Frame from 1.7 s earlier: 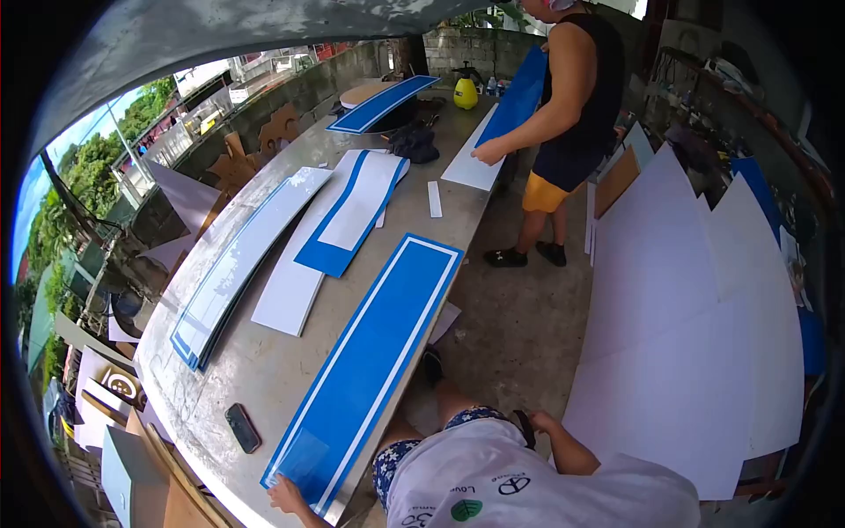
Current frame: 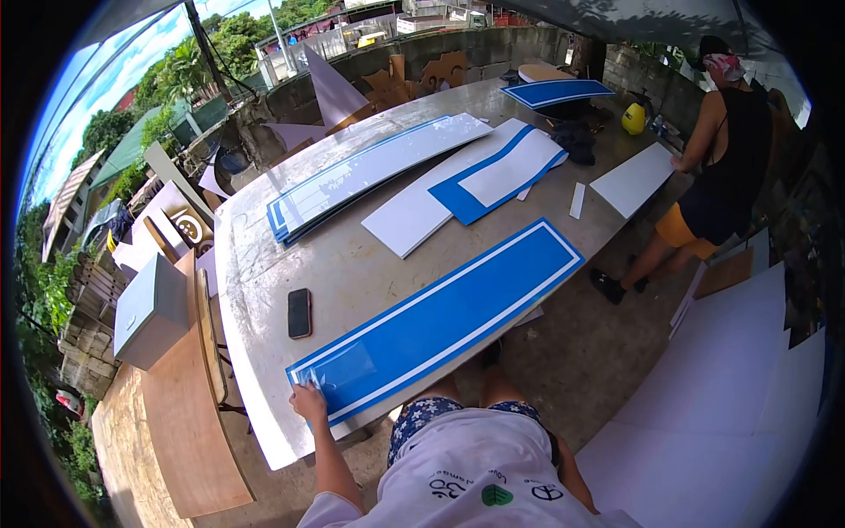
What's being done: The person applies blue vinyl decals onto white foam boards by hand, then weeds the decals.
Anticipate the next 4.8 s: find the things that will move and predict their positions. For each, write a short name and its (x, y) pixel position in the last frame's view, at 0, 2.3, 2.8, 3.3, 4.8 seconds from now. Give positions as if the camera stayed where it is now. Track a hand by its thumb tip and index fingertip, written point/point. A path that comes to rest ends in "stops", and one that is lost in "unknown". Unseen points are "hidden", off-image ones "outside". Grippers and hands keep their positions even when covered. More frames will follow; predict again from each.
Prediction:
left hand: (308, 382)/(300, 388) (313, 371)/(310, 373) stops

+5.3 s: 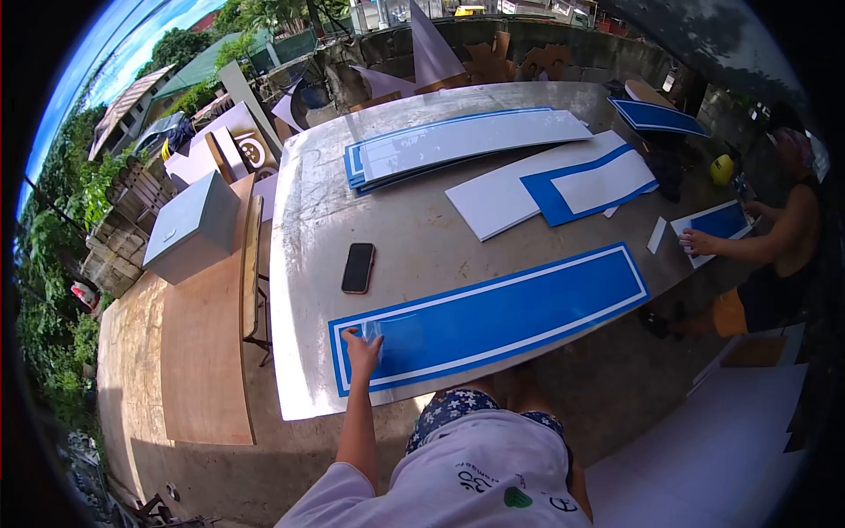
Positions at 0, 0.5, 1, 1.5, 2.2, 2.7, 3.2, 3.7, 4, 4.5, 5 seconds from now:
clear plastic transfer film: (383, 331) (384, 332) (386, 335) (387, 342) (384, 347) (380, 347) (372, 350) (368, 350) (366, 350) stops
left hand: (380, 336)/(356, 332) (384, 339)/(369, 345) (380, 343)/(366, 347) (379, 345)/(362, 350) (370, 348)/(354, 352) (364, 348)/(348, 351) (358, 347)/(343, 352) (350, 345)/(338, 352) (346, 346)/(335, 353) (341, 347)/(330, 354) (333, 348)/(322, 353)
right hand: (564, 450)/(559, 451) (589, 427)/(589, 424) (491, 297)/(489, 288) (439, 289)/(443, 276) stops

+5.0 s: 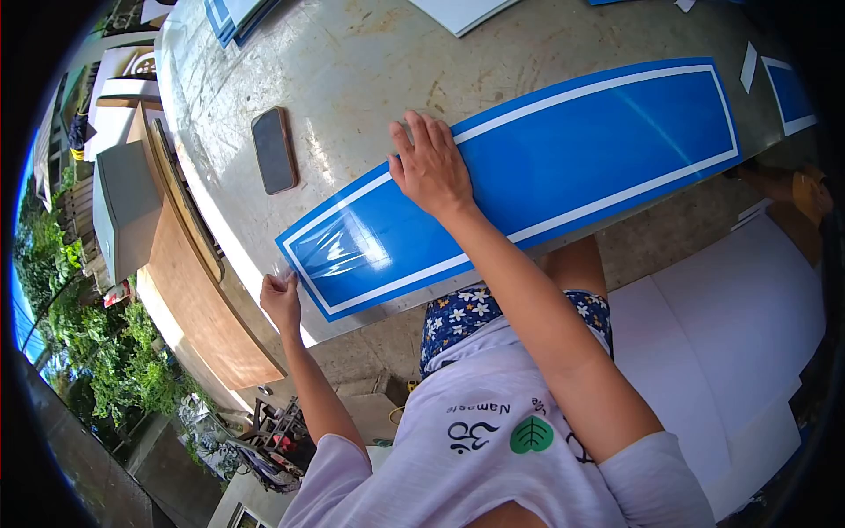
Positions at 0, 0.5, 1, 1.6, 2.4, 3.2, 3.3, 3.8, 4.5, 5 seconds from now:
clear plastic transfer film: (326, 253) (327, 254) (326, 256) (325, 254) (310, 258) (315, 239) (315, 232) (313, 249) stops
left hand: (292, 273)/(282, 291) (286, 276)/(278, 289) (285, 281)/(279, 286) (283, 284)/(283, 280) (274, 279)/(269, 279) (275, 247)/(269, 259) (276, 242)/(273, 252) (272, 261)/(276, 259) (284, 259)/(269, 267) (284, 256)/(277, 258)
right hand: (393, 154)/(399, 125) (394, 154)/(399, 124) (396, 153)/(398, 125) (394, 156)/(399, 125) (698, 200)/(694, 183) (628, 308)/(623, 300) (632, 296)/(627, 288) (630, 303)/(623, 296) (629, 297)/(623, 290) (626, 304)/(620, 299)

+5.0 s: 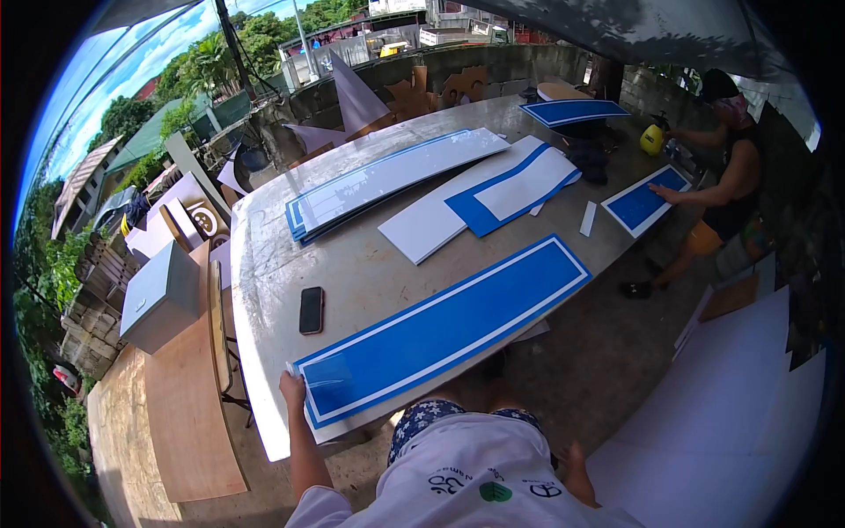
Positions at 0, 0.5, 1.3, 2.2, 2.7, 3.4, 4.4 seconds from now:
left hand: (298, 376)/(292, 377) (298, 378)/(295, 377) (306, 376)/(297, 373) (310, 363)/(298, 367) (310, 365)/(293, 367) (315, 366)/(297, 368) (315, 371)/(297, 367)

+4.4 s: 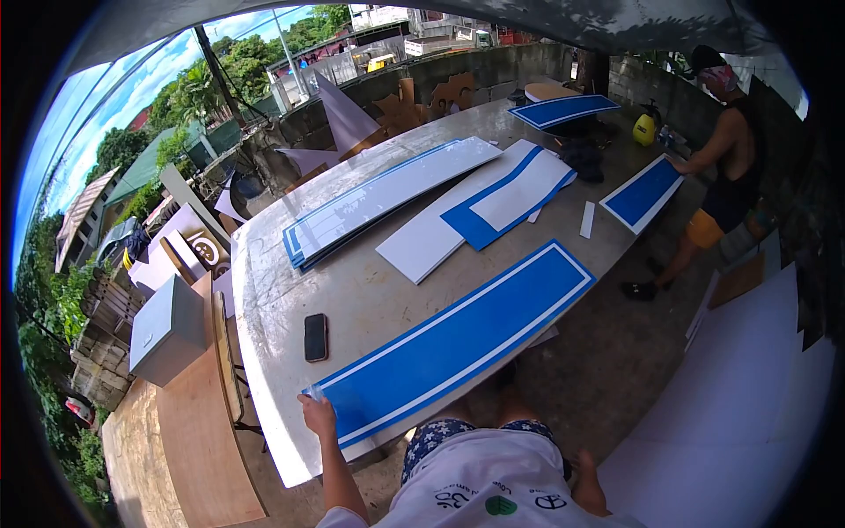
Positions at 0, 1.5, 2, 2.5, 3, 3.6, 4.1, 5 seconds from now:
left hand: (323, 398)/(305, 396) (330, 386)/(318, 388) (337, 381)/(315, 383) (336, 383)/(318, 384) (336, 385)/(322, 387) stops
right hand: (580, 446)/(576, 448) (586, 426)/(583, 431) (547, 347)/(533, 348) outside (672, 506)/(621, 498) (712, 493)/(709, 504) (692, 407)/(677, 405) (535, 513)/(522, 502)

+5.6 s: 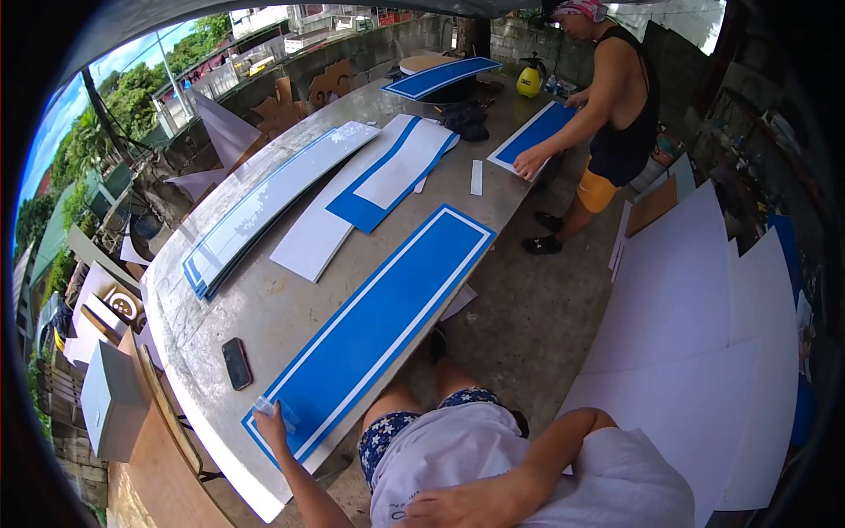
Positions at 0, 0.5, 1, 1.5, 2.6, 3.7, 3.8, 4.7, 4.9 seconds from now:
clear plastic transfer film: (276, 413) (278, 418) (276, 417) (279, 419) (276, 426) (268, 434) (268, 435) stops
left hand: (276, 402)/(262, 410) (276, 404)/(266, 415) (275, 407)/(271, 419) (279, 411)/(270, 421) (272, 421)/(270, 432) (262, 432)/(260, 442) (260, 433)/(260, 443) (255, 442)/(256, 448) (252, 442)/(253, 445)
right hand: outside (349, 354)/(338, 348) (280, 364)/(274, 358) (273, 374)/(263, 363) stops

